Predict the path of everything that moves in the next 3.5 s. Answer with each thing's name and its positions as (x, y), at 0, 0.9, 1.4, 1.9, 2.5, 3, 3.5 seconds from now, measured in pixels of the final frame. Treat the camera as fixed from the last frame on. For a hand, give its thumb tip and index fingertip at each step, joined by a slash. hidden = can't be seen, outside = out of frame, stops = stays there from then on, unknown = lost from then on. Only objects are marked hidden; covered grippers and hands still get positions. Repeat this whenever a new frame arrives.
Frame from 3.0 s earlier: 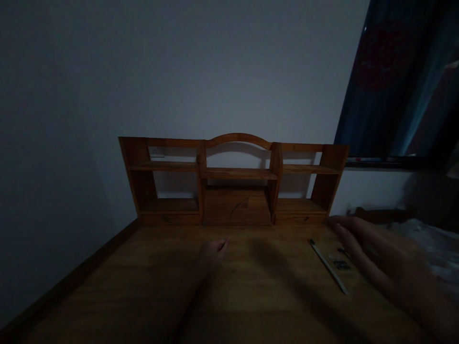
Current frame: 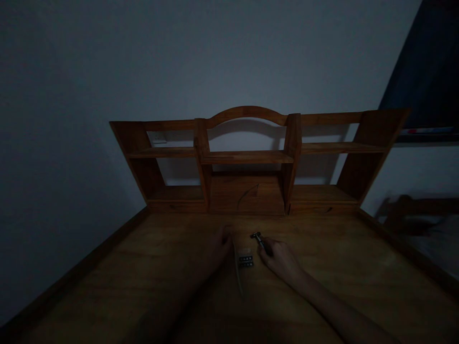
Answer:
white toothbrush with dark bristles: (237, 269) (237, 269) (237, 270) (235, 270) (227, 268) (227, 269) (231, 263)
black and silver razor: (264, 248) (260, 250) (260, 251) (260, 250) (260, 251) (261, 256) (261, 259)
left hand: (232, 234)/(231, 224) (235, 243)/(237, 237) (237, 244)/(239, 243) (237, 244)/(240, 241) (238, 248)/(242, 244) (239, 241)/(244, 239) (233, 243)/(241, 239)
right hand: (263, 247)/(260, 244) (261, 251)/(256, 242) (259, 251)/(255, 243) (259, 251)/(256, 245) (259, 254)/(256, 247) (257, 250)/(254, 245) (282, 240)/(280, 231)

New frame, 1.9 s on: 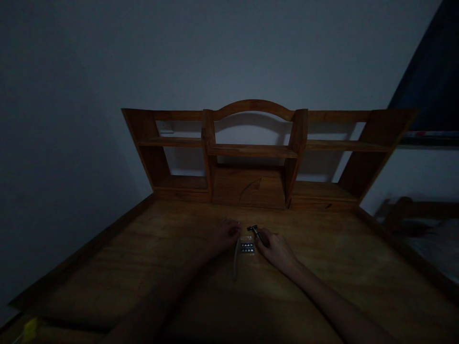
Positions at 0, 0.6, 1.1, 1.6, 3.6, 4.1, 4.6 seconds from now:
left hand: (240, 231)/(242, 229) (240, 235)/(244, 232) (241, 228)/(246, 228) (236, 231)/(243, 227) (234, 220)/(238, 216) (240, 226)/(245, 227) unknown
right hand: (259, 239)/(257, 233) (259, 241)/(257, 235) (258, 237)/(255, 233) (282, 229)/(281, 222) (274, 230)/(272, 235) (262, 243)/(259, 240) (265, 243)/(260, 241)

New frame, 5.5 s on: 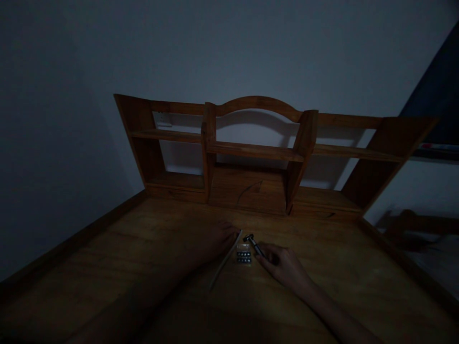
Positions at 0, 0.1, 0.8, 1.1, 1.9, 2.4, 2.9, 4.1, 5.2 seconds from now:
black and silver razor: (259, 250) (259, 251) (265, 245) (264, 246) (264, 250) (271, 241) (266, 251) (264, 244) (269, 248)
left hand: (236, 235)/(243, 234) (236, 235)/(243, 233) (235, 237)/(244, 232) (233, 237)/(244, 233) (235, 232)/(233, 235) (242, 229)/(248, 227) (245, 232)/(251, 231) (249, 232)/(251, 241) (254, 239)/(260, 241)
right hand: (262, 256)/(258, 248) (262, 256)/(258, 247) (268, 249)/(264, 246) (268, 251)/(264, 248) (269, 254)/(262, 248) (276, 249)/(272, 243) (269, 257)/(263, 245) (268, 252)/(262, 245) (266, 252)/(261, 246)

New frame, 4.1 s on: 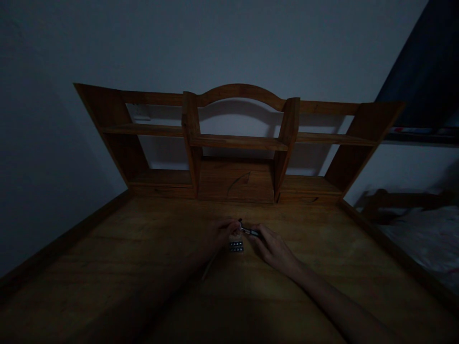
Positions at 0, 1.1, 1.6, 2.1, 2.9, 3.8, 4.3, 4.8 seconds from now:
black and silver razor: (252, 232) (256, 236) (256, 238) stops
left hand: (237, 222)/(240, 231) (242, 229)/(248, 230) (242, 234)/(249, 236) (243, 232)/(249, 235) (244, 233)/(247, 236) (244, 234)/(246, 239) stops
right hand: (256, 239)/(250, 233) (254, 239)/(249, 234) (252, 244)/(249, 238) (252, 244)/(248, 237) (252, 244)/(248, 237) (252, 245)/(248, 240) (252, 246)/(249, 242) (252, 243)/(249, 245)

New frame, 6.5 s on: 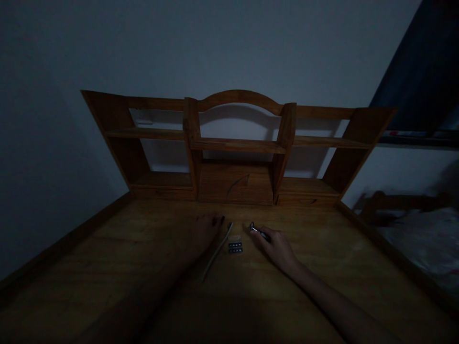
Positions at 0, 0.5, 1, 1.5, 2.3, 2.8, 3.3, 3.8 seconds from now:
white toothbrush with dark bristles: (218, 249) (214, 250) (201, 251) hidden hidden (185, 259) stops
black and silver razor: (261, 233) (263, 230) (264, 228) (268, 227) (265, 230) stops
left hand: (222, 216)/(222, 218) (231, 228)/(234, 225) (222, 230)/(226, 226) (225, 221)/(224, 220) (235, 234)/(238, 235) (237, 236)/(238, 237) (236, 238)/(240, 234) (234, 239)/(241, 234)
right hand: (256, 233)/(252, 232) (260, 229)/(255, 228) (263, 226)/(258, 231) (266, 225)/(262, 230) (261, 229)/(258, 233) stops

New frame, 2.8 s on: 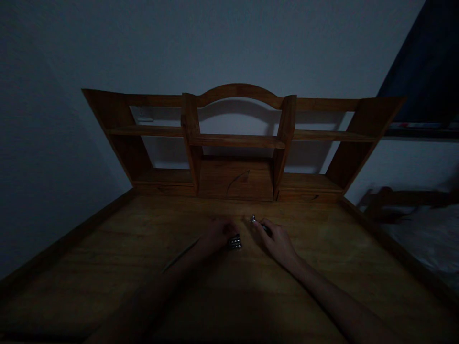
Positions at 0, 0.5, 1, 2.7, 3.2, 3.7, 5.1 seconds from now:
white toothbrush with dark bristles: (184, 253) (184, 253) (184, 253) (223, 213) (227, 219) (227, 214) (231, 212)
black and silver razor: (262, 226) (260, 226) (262, 226) (270, 216) (264, 217) (259, 220) (264, 218)
left hand: (236, 231)/(236, 232) (235, 233)/(239, 229) (233, 234)/(240, 229) (225, 211)/(227, 210) (233, 220)/(234, 217) (229, 215)/(234, 218) (230, 216)/(235, 203)
right hand: (257, 224)/(255, 229) (257, 225)/(254, 230) (257, 224)/(255, 228) (267, 214)/(264, 214) (263, 216)/(258, 221) (261, 220)/(255, 226) (264, 219)/(259, 223)

